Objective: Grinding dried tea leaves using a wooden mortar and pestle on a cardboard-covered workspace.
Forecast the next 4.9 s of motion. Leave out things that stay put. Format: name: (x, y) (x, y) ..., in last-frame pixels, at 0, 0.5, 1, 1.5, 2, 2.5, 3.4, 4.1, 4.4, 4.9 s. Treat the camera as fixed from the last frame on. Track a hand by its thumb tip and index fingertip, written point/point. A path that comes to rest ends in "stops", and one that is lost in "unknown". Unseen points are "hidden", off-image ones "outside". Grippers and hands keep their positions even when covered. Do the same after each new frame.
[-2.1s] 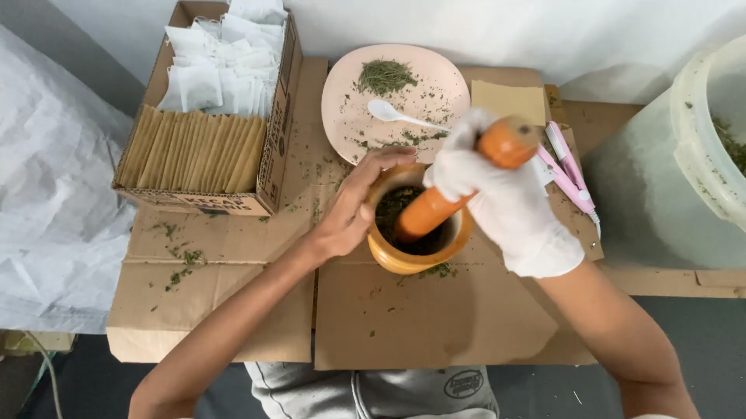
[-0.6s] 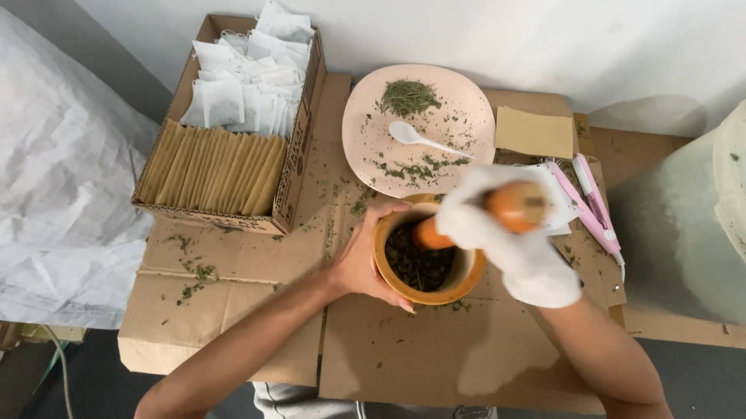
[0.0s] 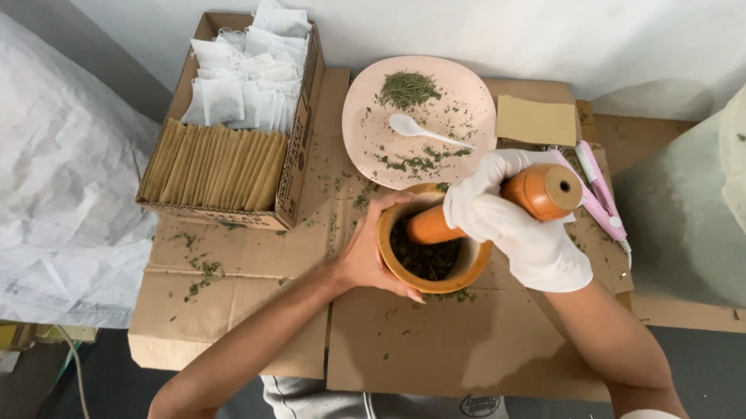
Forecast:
wooden mortar: (432, 241) (425, 239) (420, 216) (424, 207) (428, 197) (425, 197) (430, 201) (423, 203) stops
wooden pestle: (490, 211) (460, 225) (467, 203) (469, 192) (490, 175) (480, 188) (497, 175) (452, 184) (447, 183) (458, 181)
left hand: (426, 299)/(415, 188) (429, 295)/(413, 188) (428, 273)/(400, 173) (428, 261)/(404, 166) (422, 249)/(403, 157) (420, 250)/(403, 159) (427, 253)/(410, 160) (429, 257)/(411, 164) (425, 260)/(409, 163) (423, 261)/(408, 169)
right hand: (452, 206)/(461, 211) (435, 211)/(436, 209) (429, 201)/(431, 200) (448, 172)/(454, 183) (442, 163)/(446, 174) (459, 170)/(467, 183) (471, 158)/(472, 162) (430, 174)/(438, 179) (414, 176)/(427, 181) (419, 173)/(434, 181)

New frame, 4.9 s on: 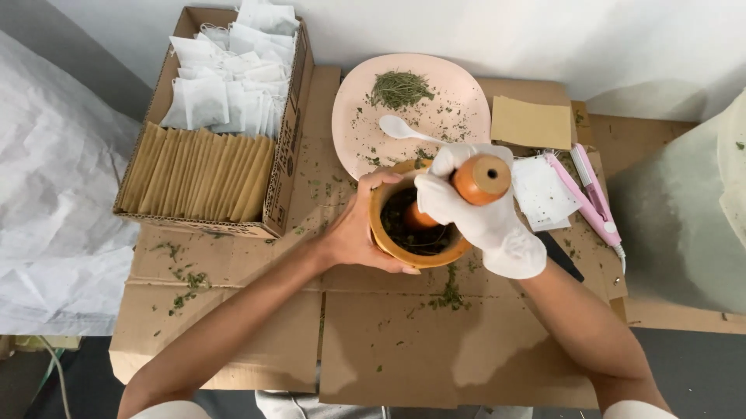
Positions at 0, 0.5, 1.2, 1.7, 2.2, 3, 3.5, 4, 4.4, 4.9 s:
wooden pestle: (456, 196) (452, 206) (470, 219) (466, 218) (460, 203) (457, 198) (460, 216) (452, 221) (449, 230) (444, 221)
right hand: (415, 187)/(431, 195) (455, 182)/(458, 196) (422, 193)/(436, 206) (447, 191)/(457, 206) (425, 186)/(436, 193) (415, 181)/(433, 192) (425, 197)/(438, 209) (466, 176)/(465, 196) (404, 200)/(421, 216) (439, 192)/(465, 189)

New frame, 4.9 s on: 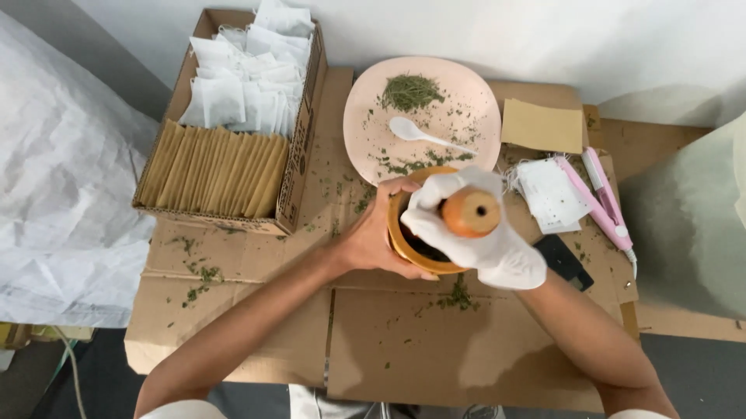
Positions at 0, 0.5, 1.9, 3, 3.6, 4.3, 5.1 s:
wooden pestle: (455, 215) (476, 201) (479, 213) (475, 214) (473, 215) (472, 210) (479, 203)
right hand: (451, 187)/(477, 185) (414, 197)/(429, 188) (462, 191)/(477, 203) (439, 191)/(462, 203) (426, 204)/(453, 217) (423, 205)/(448, 212) (443, 207)/(466, 206)

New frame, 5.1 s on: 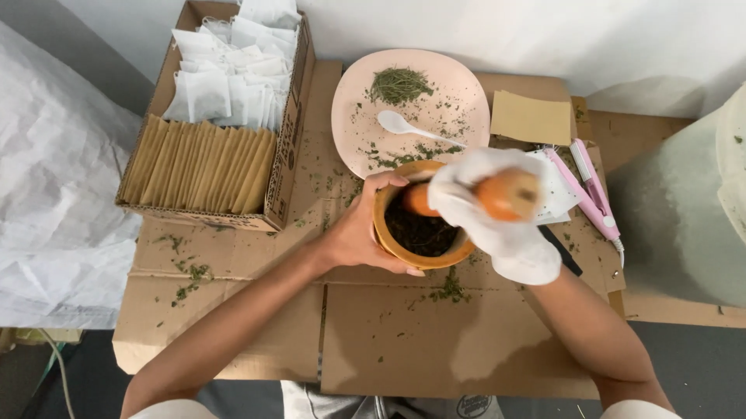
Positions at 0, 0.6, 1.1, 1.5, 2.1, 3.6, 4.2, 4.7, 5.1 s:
right hand: (434, 202)/(457, 200) (426, 184)/(448, 198) (424, 184)/(446, 207) (426, 173)/(436, 196) (451, 153)/(457, 171) (417, 181)/(437, 191) (442, 186)/(443, 197) (423, 196)/(441, 203) (459, 158)/(472, 181)

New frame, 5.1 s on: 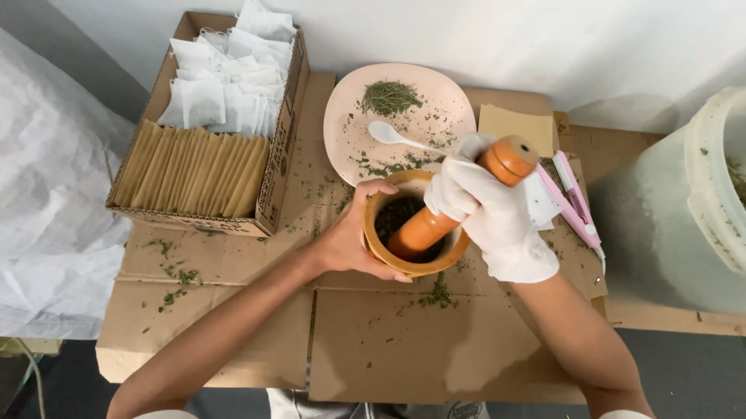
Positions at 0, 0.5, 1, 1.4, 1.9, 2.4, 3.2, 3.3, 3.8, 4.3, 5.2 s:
wooden pestle: (462, 198) (457, 225) (464, 216) (450, 217) (443, 222) (445, 223) (442, 210) (449, 214) (459, 216) stops
right hand: (443, 163)/(455, 186) (408, 219)/(435, 232) (400, 200)/(425, 218) (401, 203)/(417, 219) (391, 216)/(408, 223) (402, 225)/(422, 234) (400, 201)/(426, 213) (401, 208)/(425, 218) (402, 217)/(434, 233) (400, 203)/(420, 209) (477, 185)/(481, 193)

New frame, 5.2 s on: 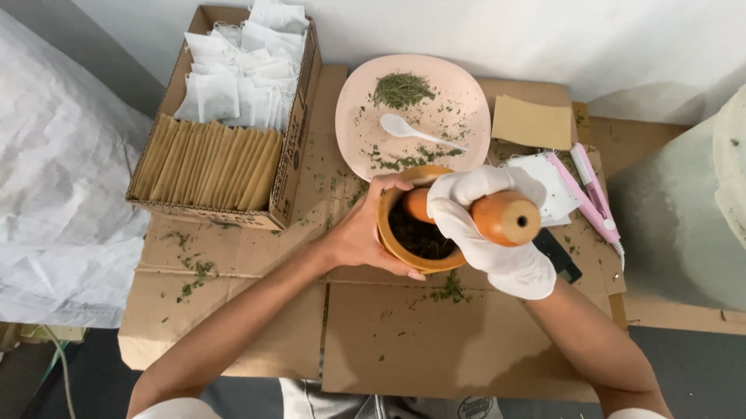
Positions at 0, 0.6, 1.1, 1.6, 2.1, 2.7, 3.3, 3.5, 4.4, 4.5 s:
wooden pestle: (470, 213) (462, 206) (453, 212) (464, 198) (465, 207) (473, 203) (487, 218) (456, 213) (465, 204) (461, 197)
right hand: (490, 180)/(494, 189) (421, 192)/(445, 203) (418, 197)/(436, 205) (430, 170)/(448, 190) (437, 189)/(446, 198) (412, 188)/(431, 201) (421, 197)/(440, 209) (414, 205)/(434, 210) (430, 187)/(450, 201) (419, 179)/(440, 198)

